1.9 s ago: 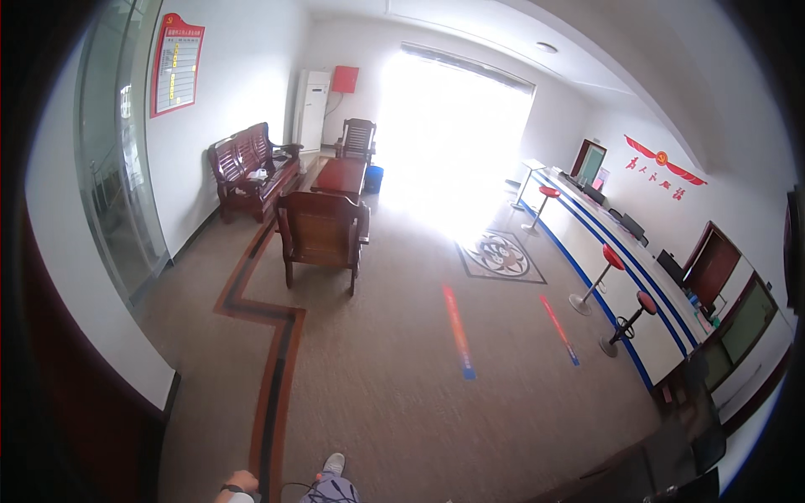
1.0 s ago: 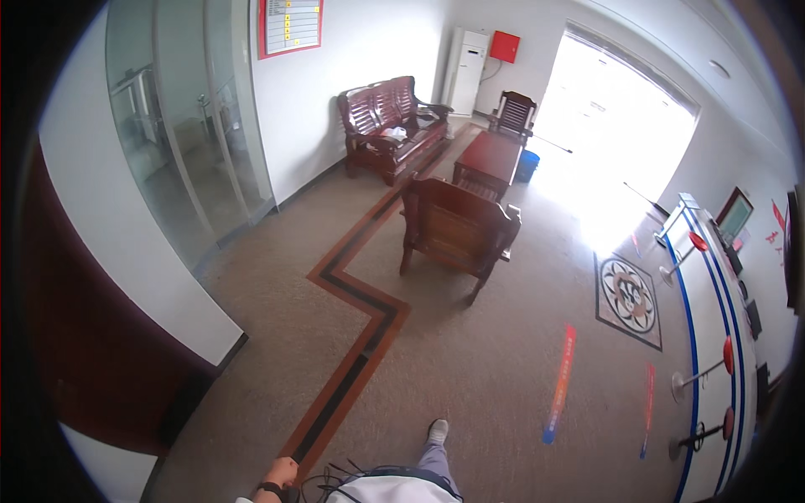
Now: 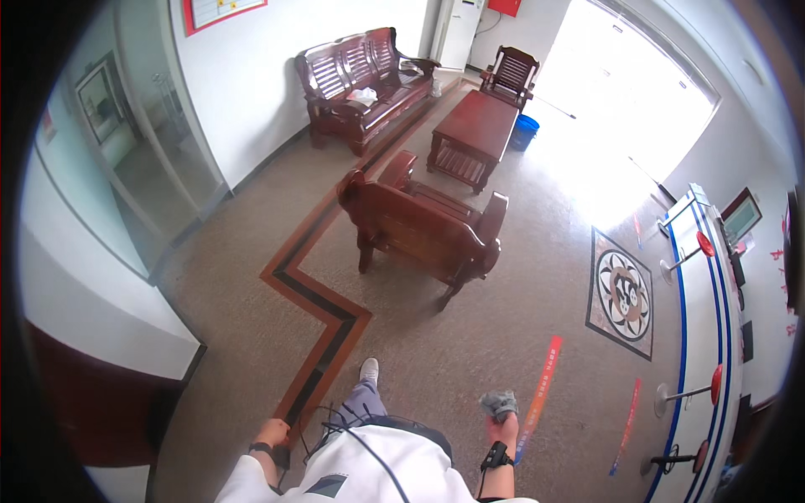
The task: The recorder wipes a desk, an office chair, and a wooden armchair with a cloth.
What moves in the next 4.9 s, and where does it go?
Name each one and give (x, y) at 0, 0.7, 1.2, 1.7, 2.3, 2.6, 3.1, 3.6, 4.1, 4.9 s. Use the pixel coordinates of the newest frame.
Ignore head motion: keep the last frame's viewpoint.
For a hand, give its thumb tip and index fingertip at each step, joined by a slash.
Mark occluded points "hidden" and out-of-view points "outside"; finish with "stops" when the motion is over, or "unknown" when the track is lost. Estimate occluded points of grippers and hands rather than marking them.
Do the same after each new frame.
grey cleaning cloth: (499, 405) (494, 240) (443, 230) (418, 220) (394, 208) (383, 202) (355, 195) (351, 199) (397, 187) hidden
left hand: (282, 425)/(289, 428) (279, 408)/(286, 410) (338, 412)/(344, 413) (306, 383)/(313, 382) (277, 353)/(284, 353) (276, 356)/(283, 357) (276, 346)/(283, 345) (277, 359)/(285, 358) (273, 350)/(280, 349) (263, 317)/(270, 316)
right hand: (505, 405)/(506, 397) (490, 254)/(497, 239) (452, 248)/(447, 227) (382, 218)/(384, 201) (380, 206)/(376, 210) (380, 194)/(378, 197) (344, 214)/(344, 209) (354, 191)/(356, 191) (396, 179)/(399, 184) (383, 218)/(384, 220)

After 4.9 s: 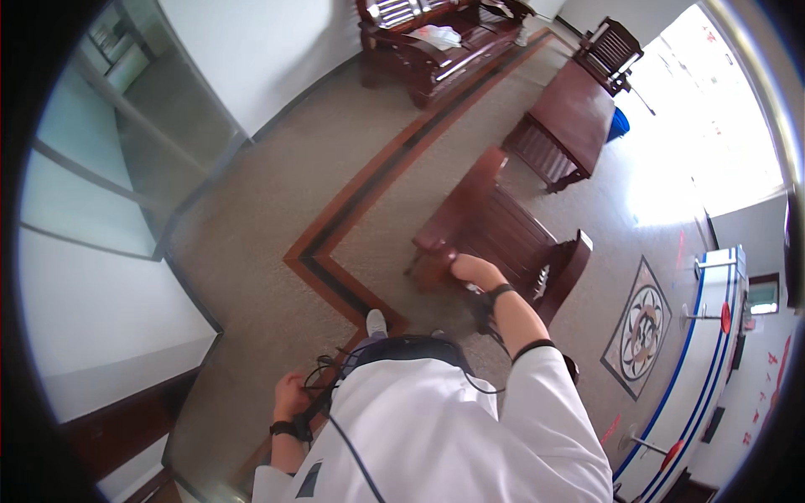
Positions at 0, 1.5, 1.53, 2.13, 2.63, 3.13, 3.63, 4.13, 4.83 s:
grey cleaning cloth: hidden (545, 356) (544, 355) (458, 304) (484, 327) (503, 340) (423, 283) (434, 276) (565, 329)
left hand: (296, 380)/(304, 377) (477, 287)/(469, 290) (478, 290)/(469, 293) (478, 309)/(473, 308) (481, 312)/(473, 311) (478, 308)/(471, 308) (482, 313)/(472, 311) (483, 317)/(473, 315) (481, 306)/(474, 307)
right hand: (452, 275)/(452, 273) (552, 369)/(552, 366) (550, 368)/(549, 365) (465, 322)/(460, 326) (485, 333)/(482, 337) (516, 345)/(504, 345) (440, 301)/(427, 287) (439, 288)/(433, 288) (569, 340)/(562, 332)

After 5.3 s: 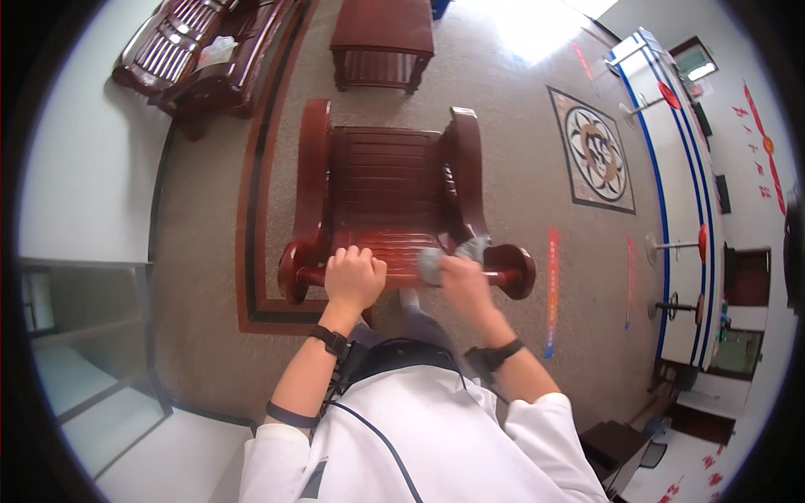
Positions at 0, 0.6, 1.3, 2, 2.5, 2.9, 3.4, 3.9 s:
grey cleaning cloth: (448, 259) (519, 278) (457, 266) (392, 231) (346, 239) (331, 268) (436, 244) (405, 211)
left hand: (374, 260)/(365, 263) (380, 261)/(368, 264) (369, 282)/(364, 280) (373, 290)/(363, 281) (375, 292)/(365, 286) (372, 298)/(363, 290) (367, 292)/(361, 283) (367, 287)/(361, 283)
right hand: (449, 270)/(444, 267) (533, 280)/(534, 275) (466, 271)/(464, 271) (399, 238)/(395, 234) (347, 252)/(336, 248) (335, 277)/(326, 280) (443, 254)/(436, 257) (409, 205)/(404, 206)

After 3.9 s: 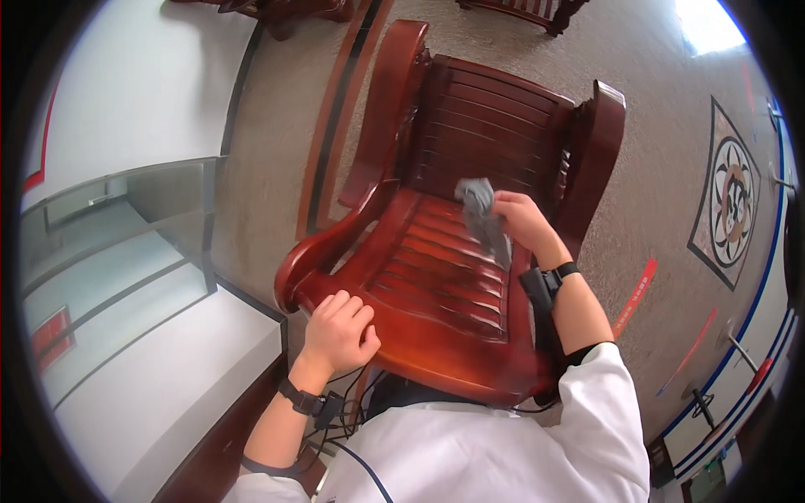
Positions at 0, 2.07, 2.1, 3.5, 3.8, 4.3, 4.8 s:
grey cleaning cloth: (482, 216) (530, 391) (532, 390) (552, 357) (553, 357) (559, 365) (565, 328)
left hand: (370, 328)/(363, 323) (384, 293)/(376, 290) (384, 291)/(376, 288) (387, 292)/(378, 284) (388, 292)/(380, 285) (385, 291)/(376, 286) (379, 298)/(370, 298)
right hand: (489, 210)/(483, 209) (564, 404)/(574, 394) (566, 409)/(575, 401) (550, 357)/(579, 351) (550, 358)/(578, 358) (555, 374)/(576, 367) (570, 323)/(585, 323)

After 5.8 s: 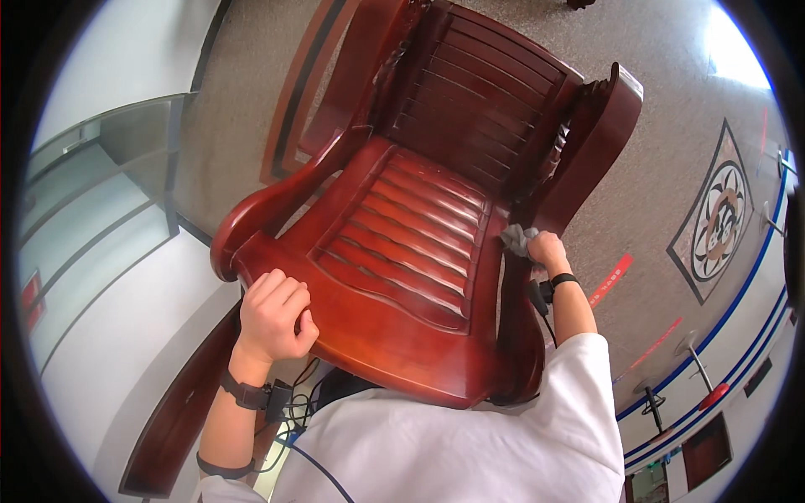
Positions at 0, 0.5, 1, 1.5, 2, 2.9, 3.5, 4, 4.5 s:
grey cleaning cloth: (519, 239) (516, 296) (547, 334) (521, 383) (565, 487) (599, 458) (621, 435) (667, 397) (718, 365)
left hand: (312, 309)/(309, 299) (317, 293)/(308, 292) (335, 281)/(327, 275) (214, 291)/(236, 302) outside (505, 495)/(519, 495) (543, 491)/(559, 490) (599, 481)/(616, 474) (645, 450)/(656, 440)
right hand: (537, 246)/(543, 249) (527, 301)/(529, 300) (531, 347)/(558, 351) (533, 400)/(537, 393) outside/(587, 493) (602, 467)/(611, 460) (627, 444)/(629, 435) (669, 405)/(663, 402) (724, 376)/(732, 357)

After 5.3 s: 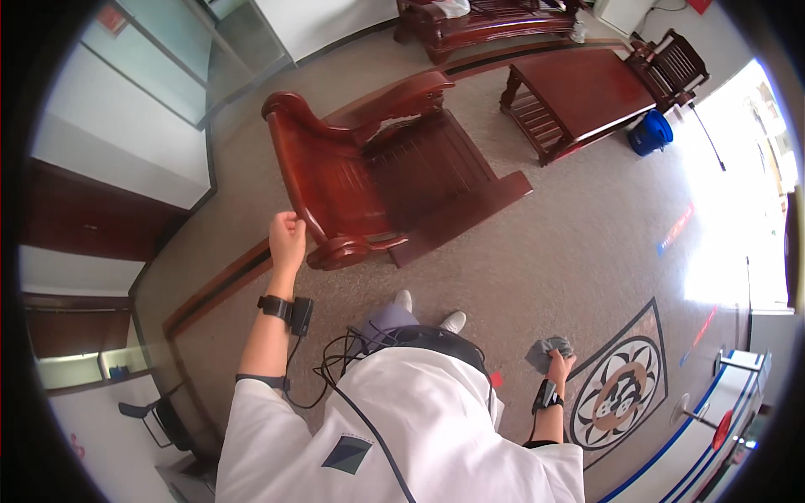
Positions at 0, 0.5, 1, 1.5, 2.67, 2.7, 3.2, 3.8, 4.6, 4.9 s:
grey cleaning cloth: (548, 352) (486, 283) (416, 258) (412, 270) (427, 232) (429, 229) (399, 257) (411, 244) (404, 247) hidden
left hand: (307, 219)/(300, 216) (308, 199)/(287, 193) (297, 204)/(281, 192) stops
right hand: (552, 351)/(562, 346) (488, 285)/(499, 271) (416, 265)/(423, 255) (409, 281)/(410, 269) (434, 244)/(434, 238) (432, 247)/(432, 240) (392, 279)/(393, 275) (408, 253)/(411, 244) (406, 270)/(405, 267) (488, 325)/(493, 325)

